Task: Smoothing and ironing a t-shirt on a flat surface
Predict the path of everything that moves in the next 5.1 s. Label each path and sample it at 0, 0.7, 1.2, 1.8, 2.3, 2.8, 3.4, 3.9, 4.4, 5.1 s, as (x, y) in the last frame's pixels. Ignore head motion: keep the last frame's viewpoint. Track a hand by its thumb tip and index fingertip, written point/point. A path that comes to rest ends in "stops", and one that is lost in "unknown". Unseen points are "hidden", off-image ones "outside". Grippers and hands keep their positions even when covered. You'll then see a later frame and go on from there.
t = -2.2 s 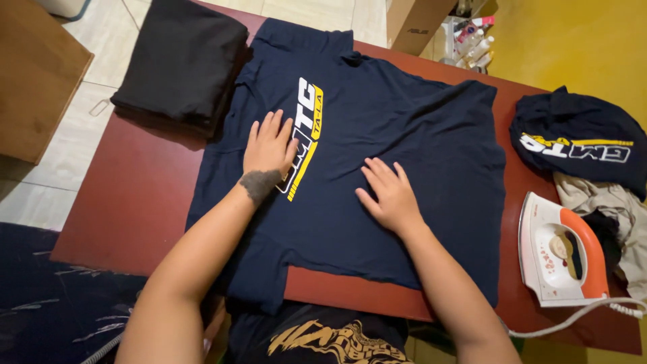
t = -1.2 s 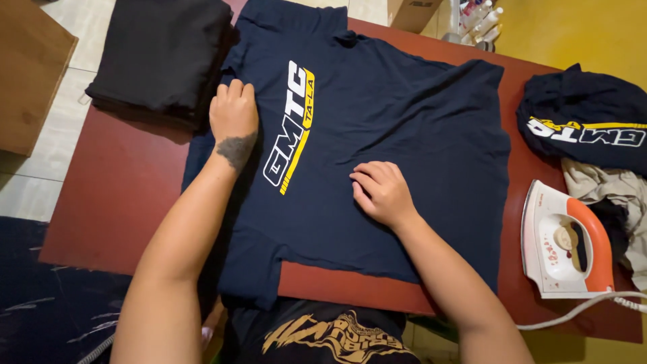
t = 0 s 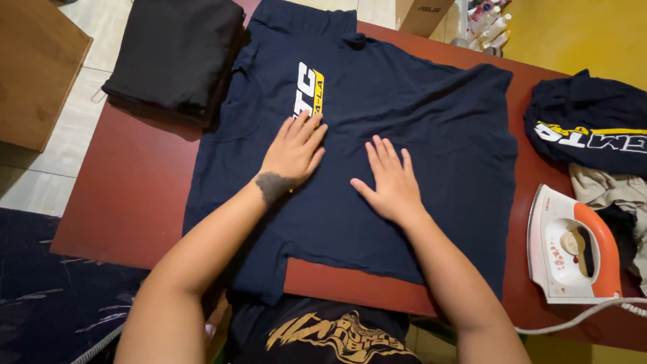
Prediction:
navy t-shirt with white and yellow GMTC logo: (352, 157) (354, 155) (359, 155) (363, 157) (362, 156) (358, 157) (342, 162) (341, 184) (345, 193) (336, 207)
left hand: (325, 148)/(326, 125) (369, 176)/(368, 142) (368, 184)/(366, 149) (415, 190)/(418, 158) (416, 194)/(418, 158) (371, 174)/(377, 143) (345, 162)/(344, 130) (345, 190)/(343, 154) (331, 174)/(327, 145) (325, 189)/(322, 156)
right hand: (352, 182)/(368, 145) (380, 180)/(400, 148) (432, 196)/(462, 171) (429, 192)/(456, 165) (440, 189)/(467, 165) (401, 184)/(426, 153) (344, 179)/(359, 142) (346, 204)/(362, 164) (349, 213)/(364, 173) (385, 213)/(408, 178)

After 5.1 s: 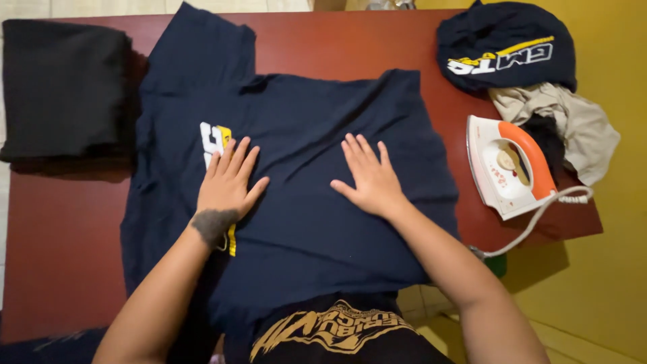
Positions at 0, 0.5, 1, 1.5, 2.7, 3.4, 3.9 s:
navy t-shirt with white and yellow GMTC logo: (285, 194) (286, 186) (289, 168) (287, 164) (293, 158) stops
left hand: (267, 180)/(256, 150) (330, 115)/(327, 109) (370, 73)/(364, 70) (371, 69)/(365, 66) (314, 57)/(304, 58) (313, 54)/(302, 52) (317, 52)/(306, 47)
right hand: (332, 185)/(344, 145) (417, 94)/(433, 83) (427, 90)/(437, 82) (424, 73)/(434, 74) (426, 49)/(429, 36) (424, 59)/(425, 51) (418, 94)/(430, 78)

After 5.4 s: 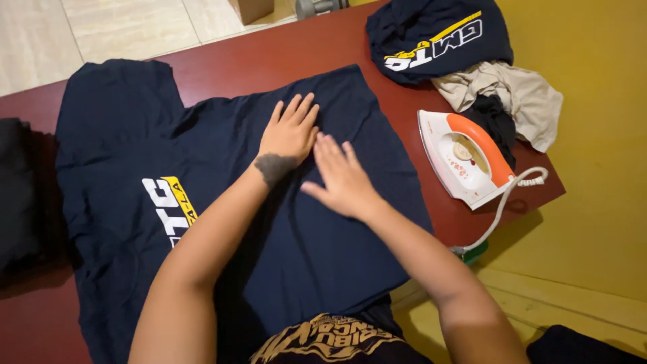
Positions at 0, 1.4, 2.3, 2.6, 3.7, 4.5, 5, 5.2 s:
left hand: (316, 131)/(318, 106) (305, 165)/(307, 143) (327, 192)/(328, 164) (327, 193)/(328, 164) (344, 165)/(346, 139) (313, 109)/(307, 102) (306, 102)/(301, 98) (279, 121)/(272, 112)
right hand: (302, 186)/(316, 144) (330, 212)/(326, 169) (331, 197)/(330, 158) (341, 176)/(348, 140) (353, 150)/(367, 122) (346, 138)/(361, 111) stops

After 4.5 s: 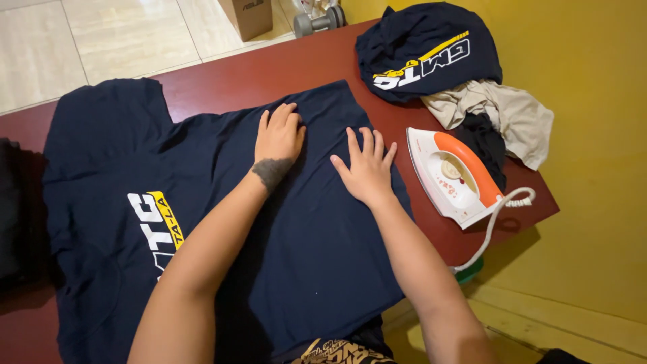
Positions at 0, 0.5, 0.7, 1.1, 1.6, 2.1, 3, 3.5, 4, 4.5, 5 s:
navy t-shirt with white and yellow GMTC logo: (233, 224) (230, 223) (232, 226) (236, 227) (236, 229) (236, 230) (233, 237) (228, 236) (233, 236) stops
left hand: (303, 128)/(297, 120) (296, 121)/(291, 117) (269, 139)/(262, 131) (254, 141)/(249, 139) (226, 139)/(215, 138) (205, 136)/(199, 136) (164, 144)/(154, 142) (161, 139)/(158, 135) (196, 162)/(172, 140) (201, 165)/(173, 140) (291, 183)/(276, 151)
right hand: (334, 158)/(349, 131) (331, 155)/(347, 126) (331, 155)/(347, 127) (278, 182)/(295, 145) (274, 181)/(289, 142) (275, 185)/(290, 145) (201, 216)/(204, 171) (201, 214)/(200, 172) (259, 177)/(268, 137) (275, 175)/(274, 143) (289, 147)/(289, 122)

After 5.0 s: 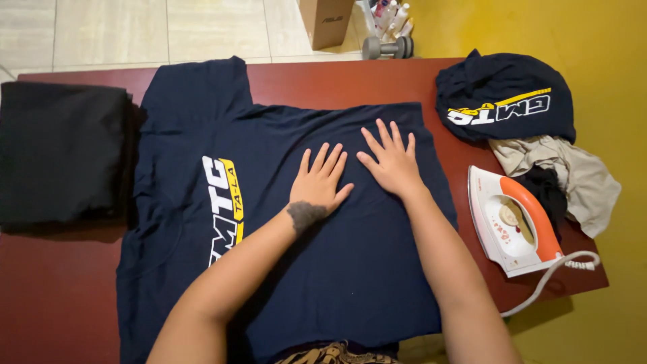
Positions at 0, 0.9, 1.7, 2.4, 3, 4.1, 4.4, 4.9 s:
navy t-shirt with white and yellow GMTC logo: (286, 220) (283, 216) (291, 212) (288, 222) (283, 240) (292, 241) (292, 240) (286, 261)
left hand: (352, 187)/(345, 154) (352, 189)/(357, 159) (378, 174)/(376, 143) (343, 195)/(338, 162) (236, 204)/(216, 175) (279, 201)/(258, 174) (299, 200)/(283, 171) (287, 228)/(267, 196)
right hand: (359, 154)/(363, 131) (394, 106)/(400, 98) (403, 130)/(412, 117) (379, 159)/(402, 134) (240, 232)/(251, 186) (334, 216)/(353, 178) (362, 208)/(383, 176) (345, 236)/(365, 197)

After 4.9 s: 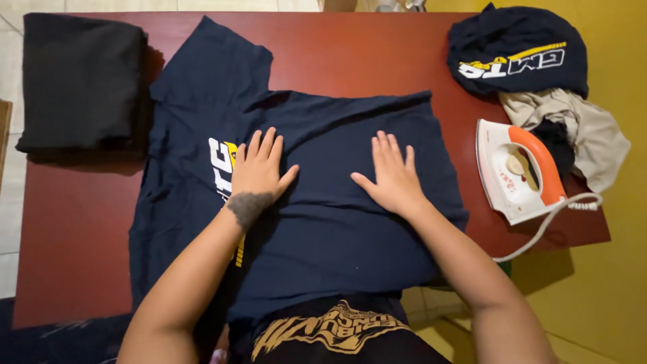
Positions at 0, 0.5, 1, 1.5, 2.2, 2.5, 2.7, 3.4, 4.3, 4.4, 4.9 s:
navy t-shirt with white and yellow GMTC logo: (296, 199) (292, 195) (290, 187) (291, 180) (289, 181) (291, 175) (293, 173) (300, 167) (297, 178) (298, 176) (294, 181)
left hand: (298, 168)/(280, 137) (291, 97)/(283, 90) (286, 75)/(275, 82) (280, 63)/(268, 70) (332, 85)/(327, 80) (339, 73)/(331, 74) (364, 81)/(356, 77) (377, 94)/(382, 82) (380, 116)/(382, 89) (380, 116)/(383, 88) (322, 87)/(327, 76)
right hand: (354, 175)/(375, 140) (315, 156)/(325, 122) (327, 140)/(333, 115) (328, 135)/(333, 112) (344, 130)/(351, 107) (359, 124)/(365, 103) (362, 120)/(368, 102) (372, 115)/(391, 88) (419, 77)/(424, 74) (413, 74)/(421, 62) (365, 98)/(380, 72)

